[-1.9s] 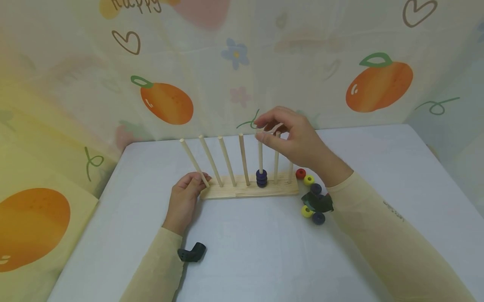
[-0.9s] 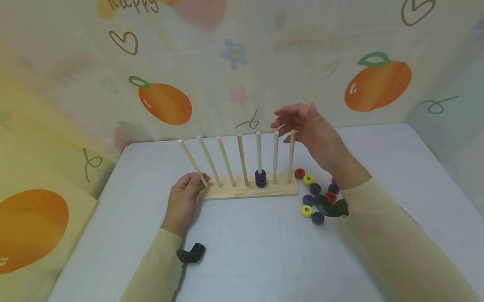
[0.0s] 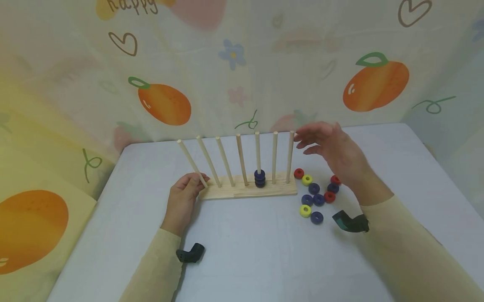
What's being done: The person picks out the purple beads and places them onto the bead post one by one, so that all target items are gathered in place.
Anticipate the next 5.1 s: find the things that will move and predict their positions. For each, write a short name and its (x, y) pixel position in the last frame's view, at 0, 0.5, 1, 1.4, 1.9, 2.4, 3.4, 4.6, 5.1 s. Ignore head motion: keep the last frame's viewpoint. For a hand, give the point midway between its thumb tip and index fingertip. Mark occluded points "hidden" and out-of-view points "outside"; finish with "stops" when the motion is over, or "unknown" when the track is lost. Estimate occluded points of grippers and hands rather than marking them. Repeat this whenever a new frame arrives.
purple bead: (333, 188) (333, 188) (333, 188) (333, 188) (333, 188) (333, 188) (336, 186) (335, 177) (328, 176)
right hand: (307, 130) (319, 145) (335, 158) (340, 168) (332, 177) (327, 186) (326, 185) (326, 179) (320, 178)

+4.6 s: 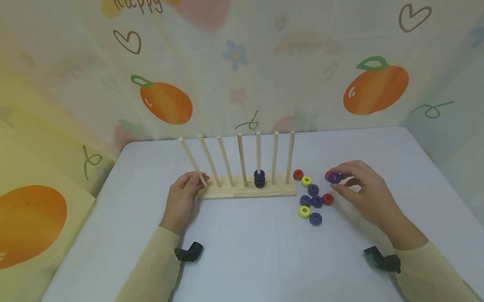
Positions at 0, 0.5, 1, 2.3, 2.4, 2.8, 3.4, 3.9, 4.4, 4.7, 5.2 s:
purple bead: (334, 178) (328, 176) (310, 169) (273, 133) (270, 133) (264, 132) (259, 134) (258, 132) (259, 169) stops
right hand: (325, 180) (320, 179) (303, 172) (265, 135) (263, 135) (257, 136) (252, 136) (251, 135) (251, 133) (259, 122) (277, 109)

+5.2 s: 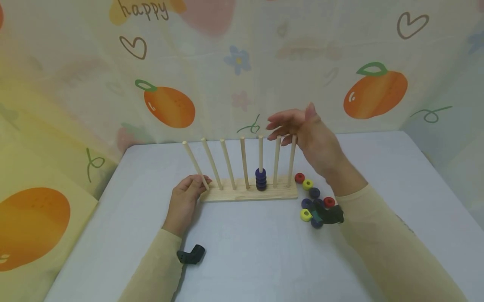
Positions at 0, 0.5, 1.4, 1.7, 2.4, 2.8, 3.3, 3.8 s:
right hand: (280, 113) (290, 117) (317, 136) (322, 147) (316, 175) (313, 183) (313, 189) (308, 192)

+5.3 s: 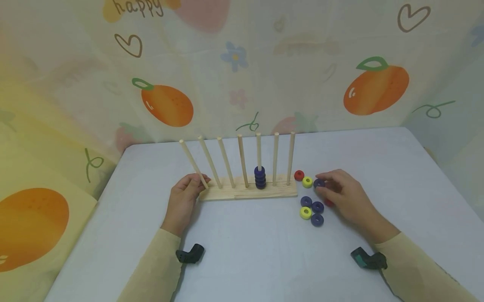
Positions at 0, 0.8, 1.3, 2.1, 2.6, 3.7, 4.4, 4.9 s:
purple bead: (319, 184) (319, 182) (319, 178) (310, 161) (292, 146) (263, 133) (259, 133) (259, 165)
right hand: (311, 184) (309, 183) (310, 180) (300, 162) (283, 148) (254, 134) (251, 136) (250, 137)

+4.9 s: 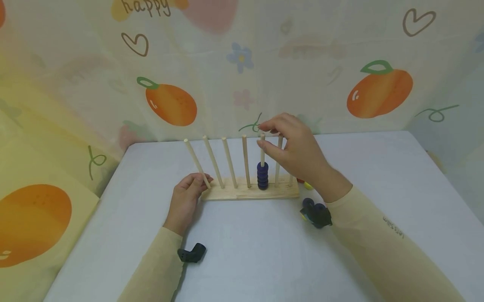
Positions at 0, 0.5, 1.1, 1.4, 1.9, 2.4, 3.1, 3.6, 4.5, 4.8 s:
right hand: (254, 138) (257, 137) (275, 122) (286, 123) (300, 134) (313, 147) (320, 169) (321, 179) (312, 202) (312, 203)

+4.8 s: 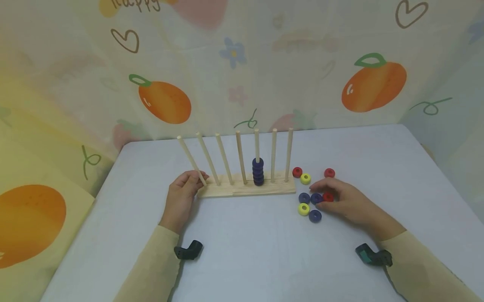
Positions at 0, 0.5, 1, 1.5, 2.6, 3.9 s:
purple bead: (316, 198) (316, 197) (317, 196) (319, 191) (317, 185) (310, 173)
right hand: (307, 198) (308, 198) (307, 195) (310, 191) (307, 186) (301, 177)

